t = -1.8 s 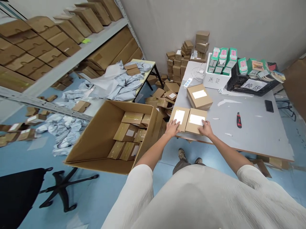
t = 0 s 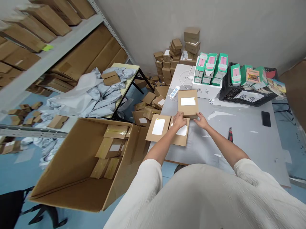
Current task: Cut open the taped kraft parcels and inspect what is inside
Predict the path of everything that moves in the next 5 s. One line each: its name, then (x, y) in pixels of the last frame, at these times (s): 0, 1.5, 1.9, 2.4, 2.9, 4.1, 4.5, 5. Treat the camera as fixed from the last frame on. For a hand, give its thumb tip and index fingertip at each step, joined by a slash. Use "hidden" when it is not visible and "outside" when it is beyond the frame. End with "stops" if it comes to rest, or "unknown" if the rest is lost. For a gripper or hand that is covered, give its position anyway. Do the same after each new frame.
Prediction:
long taped kraft parcel: (188, 104) (216, 120) (217, 122) (218, 124) (219, 125) (217, 128) (221, 132) (234, 133)
left hand: (185, 119)/(184, 113) (208, 135)/(208, 131) (211, 137)/(212, 133) (206, 124)/(207, 120) (206, 128)/(205, 121) (204, 124)/(200, 115) (204, 121)/(203, 120) (219, 124)/(217, 122)
right hand: (194, 119)/(195, 113) (222, 133)/(222, 127) (222, 135)/(221, 128) (219, 134)/(219, 127) (222, 131)/(223, 123) (229, 127)/(233, 120) (238, 126)/(233, 127) (251, 128)/(246, 130)

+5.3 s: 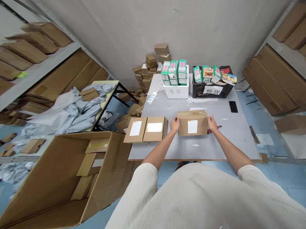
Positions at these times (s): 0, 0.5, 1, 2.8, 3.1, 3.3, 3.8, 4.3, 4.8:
long taped kraft parcel: (193, 123) (191, 122) (192, 123) (190, 127) (189, 127) (190, 126) (193, 121) (193, 122) (186, 121)
left hand: (179, 117)/(179, 118) (178, 125)/(175, 119) unknown
right hand: (208, 115)/(207, 119) (204, 123)/(203, 121) (205, 121)/(205, 120) (202, 123)/(202, 124) (200, 120)/(201, 117) (200, 118)/(203, 115) (207, 116)/(207, 115) (205, 124)/(206, 122) (204, 119)/(200, 118)

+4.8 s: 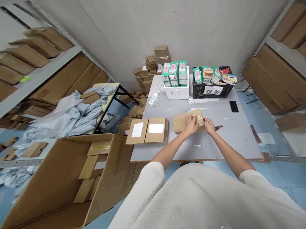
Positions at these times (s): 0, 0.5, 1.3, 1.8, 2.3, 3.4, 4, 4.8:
long taped kraft parcel: (188, 121) (183, 121) (186, 119) (192, 117) (187, 115) (178, 118) (190, 120) (188, 122)
left hand: (198, 123)/(197, 117) (195, 121)/(193, 114) (187, 121)/(187, 114) (191, 121)/(188, 112) (193, 120)/(193, 115) (176, 120)/(177, 112) (181, 122)/(181, 115) (184, 126)/(185, 122)
right hand: (205, 119)/(202, 118) (196, 119)/(193, 116) (193, 120)/(195, 115) (195, 120)/(197, 113) unknown

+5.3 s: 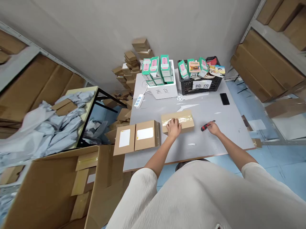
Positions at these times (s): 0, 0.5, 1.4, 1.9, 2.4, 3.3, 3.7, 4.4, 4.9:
red and black utility knife: (207, 125) (206, 126) (208, 121) (185, 116) (176, 122) (173, 121) (173, 121) (179, 120) (192, 117)
left hand: (179, 124)/(179, 121) (178, 125)/(176, 120) (177, 126)/(177, 122) (172, 132)/(176, 126) (172, 131)/(175, 127) stops
right hand: (208, 126)/(206, 124) (205, 127)/(204, 125) (208, 123)/(209, 119) (187, 118)/(185, 117) (180, 123)/(177, 122) (177, 122)/(175, 121) (178, 121)/(177, 121) (182, 121)/(181, 121) (196, 118)/(194, 119)

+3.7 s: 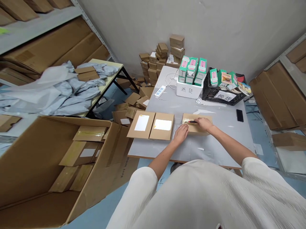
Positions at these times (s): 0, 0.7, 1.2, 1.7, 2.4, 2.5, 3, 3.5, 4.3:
red and black utility knife: (193, 122) (199, 122) (211, 123) (212, 123) (218, 125) (218, 125) (217, 126) (217, 125) (220, 132)
left hand: (188, 130)/(190, 127) (187, 130)/(189, 127) (187, 129)/(189, 127) (198, 132)/(199, 126) (197, 132)/(200, 126) (200, 132)/(202, 126) stops
right hand: (197, 123)/(195, 122) (202, 124)/(199, 123) (214, 125)/(211, 125) (215, 125)/(211, 125) (220, 127)/(217, 126) (220, 127)/(217, 126) (220, 128)/(216, 127) (219, 128)/(216, 128) (219, 134)/(217, 134)

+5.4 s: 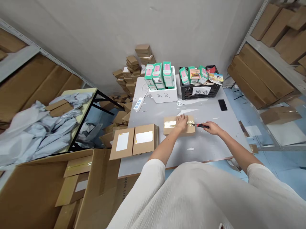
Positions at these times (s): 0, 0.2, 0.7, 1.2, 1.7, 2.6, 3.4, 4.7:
red and black utility knife: (203, 126) (202, 126) (202, 125) (202, 124) (201, 124) (185, 117) (192, 119) (192, 122)
left hand: (187, 125)/(188, 117) (187, 123)/(188, 117) (187, 123)/(188, 116) (186, 124)/(188, 117) (186, 124)/(188, 117) (182, 134)/(182, 126) (186, 125)/(184, 122) (177, 135)/(184, 123)
right hand: (204, 128)/(200, 124) (203, 128)/(199, 124) (203, 127)/(200, 123) (203, 126)/(200, 123) (203, 126)/(200, 121) (187, 120)/(185, 118) (192, 122)/(192, 122) (194, 125)/(194, 124)

